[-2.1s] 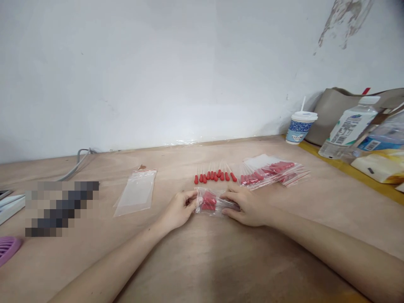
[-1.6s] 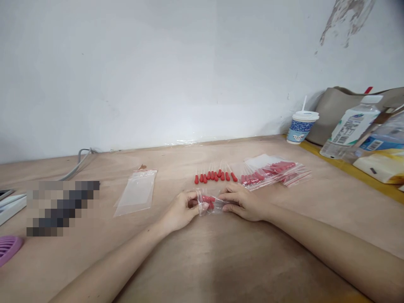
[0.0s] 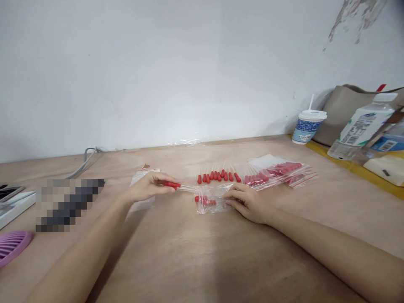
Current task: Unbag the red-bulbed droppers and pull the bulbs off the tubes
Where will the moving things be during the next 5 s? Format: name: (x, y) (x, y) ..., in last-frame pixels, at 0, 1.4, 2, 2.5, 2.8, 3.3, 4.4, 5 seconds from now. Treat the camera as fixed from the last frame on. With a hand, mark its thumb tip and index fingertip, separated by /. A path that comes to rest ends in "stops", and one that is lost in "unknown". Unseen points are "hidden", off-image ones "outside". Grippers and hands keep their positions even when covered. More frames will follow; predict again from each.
bunch of red-bulbed droppers: (179, 186) (191, 177) (190, 177) stops
left hand: (174, 190)/(179, 183) (194, 180)/(192, 173) (192, 177)/(191, 173) (195, 178)/(190, 173) (192, 177)/(189, 172) (189, 178)/(189, 172) (197, 207)/(202, 199) (203, 209)/(207, 205)
right hand: (229, 200)/(224, 199) (230, 201)/(225, 200) (231, 202)/(225, 201) (230, 202)/(225, 201) (230, 202)/(225, 200) (230, 202)/(225, 201) (229, 208)/(222, 199) (232, 222)/(218, 201)

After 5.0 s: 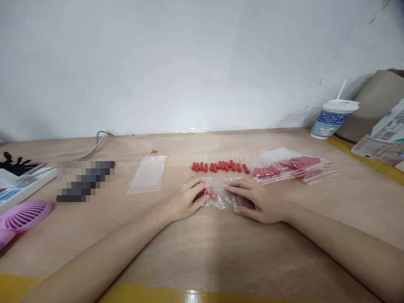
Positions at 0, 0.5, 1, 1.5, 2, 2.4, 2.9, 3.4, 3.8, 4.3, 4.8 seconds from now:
bunch of red-bulbed droppers: (213, 194) (211, 194) (205, 192) (202, 188) (170, 154) (187, 166) (183, 159) (186, 164) stops
left hand: (208, 196)/(212, 193) (207, 192)/(204, 196) (203, 198)/(202, 191) (200, 190)/(202, 187) (170, 157)/(169, 154) (190, 169)/(189, 166) (182, 161)/(179, 157) (189, 164)/(185, 163) (189, 166)/(186, 162) (189, 165)/(186, 157) (213, 204)/(220, 183)

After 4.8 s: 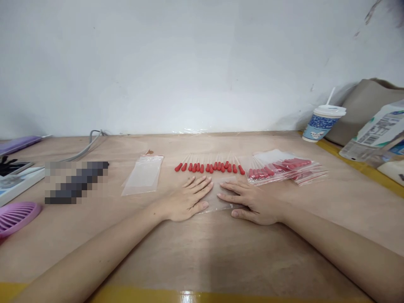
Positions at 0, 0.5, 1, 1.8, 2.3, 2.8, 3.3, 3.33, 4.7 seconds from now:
clear zip bag: (216, 196) (219, 195) (194, 170) (141, 168) stops
clear zip bag: hidden hidden (287, 168) (203, 194) (215, 194) (208, 199) (206, 198) (207, 198) (204, 193)
left hand: (209, 205)/(216, 184) (204, 187)/(203, 178) (185, 174)/(186, 170) (188, 171)/(189, 168) (212, 201)/(215, 182) (222, 186)/(231, 183) (223, 186)/(229, 190) (222, 186)/(230, 190) (209, 175)/(219, 180)
right hand: (234, 215)/(219, 197) (254, 167)/(249, 163) (286, 165)/(279, 160) (212, 204)/(203, 203) (237, 188)/(233, 189) (231, 191)/(230, 190) (232, 190)/(232, 195) (232, 190)/(232, 195) (231, 195)/(230, 193)

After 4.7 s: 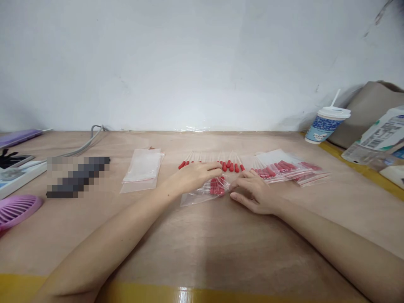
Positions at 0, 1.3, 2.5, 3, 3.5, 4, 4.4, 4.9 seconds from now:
clear zip bag: (206, 191) (213, 189) stops
bunch of red-bulbed droppers: hidden (220, 185) (252, 161) (222, 154) (203, 162) stops
left hand: (211, 173)/(221, 179) (213, 195)/(216, 180) (211, 193)/(216, 177) (195, 166)/(195, 164) (197, 167)/(192, 157) (191, 168)/(194, 158) (210, 197)/(216, 180) (211, 193)/(215, 180)
right hand: (233, 194)/(231, 192) (223, 189)/(224, 185) (261, 158)/(256, 160) (226, 157)/(221, 157) (206, 165)/(205, 165) (238, 182)/(235, 183) (229, 190)/(228, 191) (228, 197)/(227, 191)

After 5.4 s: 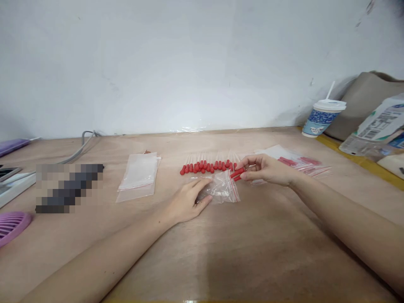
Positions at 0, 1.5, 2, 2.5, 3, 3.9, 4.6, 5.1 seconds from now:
clear zip bag: (218, 189) (213, 188) (213, 188) (221, 191) (216, 193) (144, 170) stops
clear zip bag: (263, 168) (263, 168) (263, 168) (263, 168) (261, 168) (261, 146) (212, 212) (209, 197)
bunch of red-bulbed droppers: (233, 177) (188, 166) stops
left hand: (210, 197)/(215, 180) (193, 174)/(189, 159) (192, 169)/(188, 157) (213, 209)/(220, 191) (207, 186)/(203, 180) (145, 169)/(133, 157) (220, 227)/(228, 191) (222, 212)/(226, 183)
right hand: (243, 178)/(239, 171) (230, 171)/(226, 171) (236, 179)/(234, 176) (232, 192)/(229, 181) (258, 178)/(256, 173) (262, 158)/(265, 159) (237, 183)/(239, 185) (230, 195)/(229, 193)

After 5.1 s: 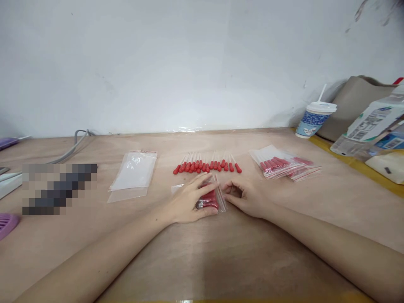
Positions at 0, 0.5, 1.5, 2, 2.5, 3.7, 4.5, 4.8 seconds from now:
bunch of red-bulbed droppers: hidden hidden hidden hidden (209, 191) (213, 191) (226, 174) (247, 143)
left hand: (217, 212)/(220, 183) (217, 198)/(222, 183) (210, 191)/(210, 194) (208, 199)/(210, 184) (207, 202)/(206, 185) stops
right hand: (225, 195)/(223, 193) (224, 192)/(226, 196) (225, 190)/(222, 195) (225, 187)/(217, 190) (215, 188)/(212, 190) (218, 199)/(218, 194) (231, 174)/(230, 169) (253, 140)/(253, 135)

